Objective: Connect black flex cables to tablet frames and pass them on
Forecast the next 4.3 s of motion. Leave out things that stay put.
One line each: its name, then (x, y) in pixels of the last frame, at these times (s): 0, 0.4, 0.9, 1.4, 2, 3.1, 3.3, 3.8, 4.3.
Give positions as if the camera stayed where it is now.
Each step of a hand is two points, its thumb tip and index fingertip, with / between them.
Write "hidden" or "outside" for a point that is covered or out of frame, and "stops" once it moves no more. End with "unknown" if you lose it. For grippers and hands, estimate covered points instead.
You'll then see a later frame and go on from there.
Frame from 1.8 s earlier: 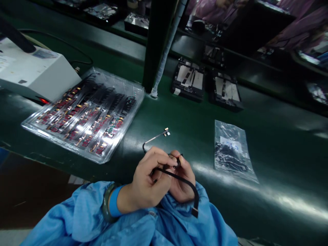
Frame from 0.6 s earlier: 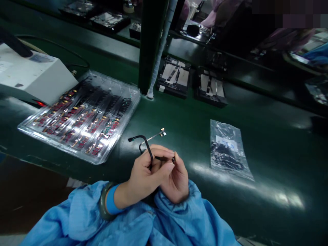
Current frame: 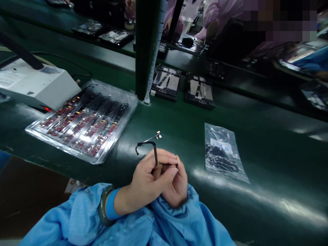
black flex cable: (155, 153) (163, 156) (160, 154) (155, 155) (171, 170) (177, 151) (157, 151) (157, 145) (153, 146)
black tweezers: hidden hidden hidden (204, 179) (202, 192) (208, 185) (206, 174) (186, 158) (179, 157)
left hand: (173, 169)/(178, 165) (179, 171)/(185, 168) (175, 168)/(182, 166) (170, 163)/(175, 161) (170, 162)/(174, 159) (171, 159)/(169, 160) (171, 159)/(170, 160) (171, 159)/(171, 156) (170, 160)/(171, 156)
right hand: (176, 158)/(173, 157) (178, 159)/(177, 157) (179, 158)/(176, 157) (192, 171)/(198, 168) (180, 175)/(191, 170) (188, 169)/(196, 166) (190, 161)/(196, 160) (186, 153)/(185, 152) (183, 153)/(181, 153)

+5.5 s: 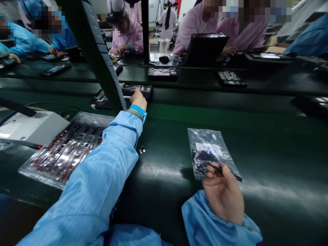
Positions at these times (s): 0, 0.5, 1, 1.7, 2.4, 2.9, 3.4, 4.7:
black flex cable: hidden hidden hidden (124, 159) (140, 168) (147, 195) stops
black tweezers: (225, 172) (206, 169) (186, 167) (170, 155) (132, 183) (183, 156) (149, 181) (160, 185)
black and silver tablet frame: (136, 91) (179, 156) (164, 176) (150, 194) stops
black foam pad: hidden (186, 199) (170, 213) (149, 231) stops
left hand: (151, 86)/(153, 89) (137, 152)/(134, 155) unknown

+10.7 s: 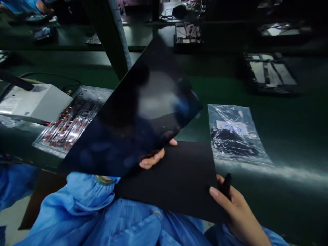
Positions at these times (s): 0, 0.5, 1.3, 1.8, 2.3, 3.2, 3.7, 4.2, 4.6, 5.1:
black flex cable: hidden hidden (152, 130) (142, 131) (146, 128) (147, 133) (143, 131) (138, 130) (145, 131) (145, 128)
black tweezers: (226, 186) (278, 169) (206, 97) (157, 134) (157, 154) (12, 193) (19, 164) (290, 190) (278, 182) (269, 177)
black and silver tablet frame: (136, 116) (195, 153) (195, 70) stops
black foam pad: (172, 179) (188, 201) (162, 78) stops
left hand: (168, 137)/(164, 146) (143, 123)/(143, 114) (149, 133)/(153, 128) (158, 150)/(156, 158) (152, 134)/(158, 138) (149, 131)/(154, 132) unknown
right hand: (210, 183)/(200, 176) (229, 162)/(217, 151) (191, 100)/(188, 99) (160, 131)/(159, 133) (153, 143)/(149, 140) (13, 199)/outside outside/(2, 186) (260, 164)/(265, 162) (254, 167)/(260, 166) (246, 164)/(247, 162)

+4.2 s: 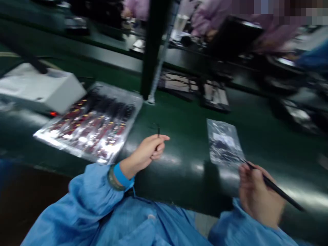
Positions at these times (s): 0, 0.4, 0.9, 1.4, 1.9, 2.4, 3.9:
black flex cable: (158, 132) (164, 134) (163, 131) (170, 135) (182, 146) (177, 141) (177, 140)
black tweezers: (274, 187) (260, 184) (255, 180) (261, 182) (220, 155) (199, 150) (188, 150)
left hand: (164, 140)/(168, 139) (167, 140)/(171, 140) (164, 138)/(170, 138) (171, 141)/(178, 141) (198, 165)/(192, 158) (190, 158)/(183, 158) (188, 157)/(183, 158)
right hand: (255, 168)/(256, 167) (244, 172)/(246, 172) (239, 169)/(238, 168) (244, 171)/(242, 170) (209, 152)/(206, 154) (196, 148)/(194, 152) (191, 148)/(187, 150)

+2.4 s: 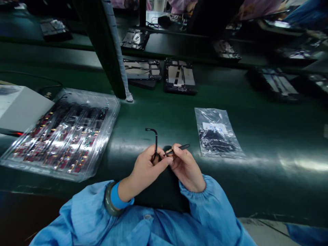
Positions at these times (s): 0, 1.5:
black tweezers: (178, 149) (168, 150)

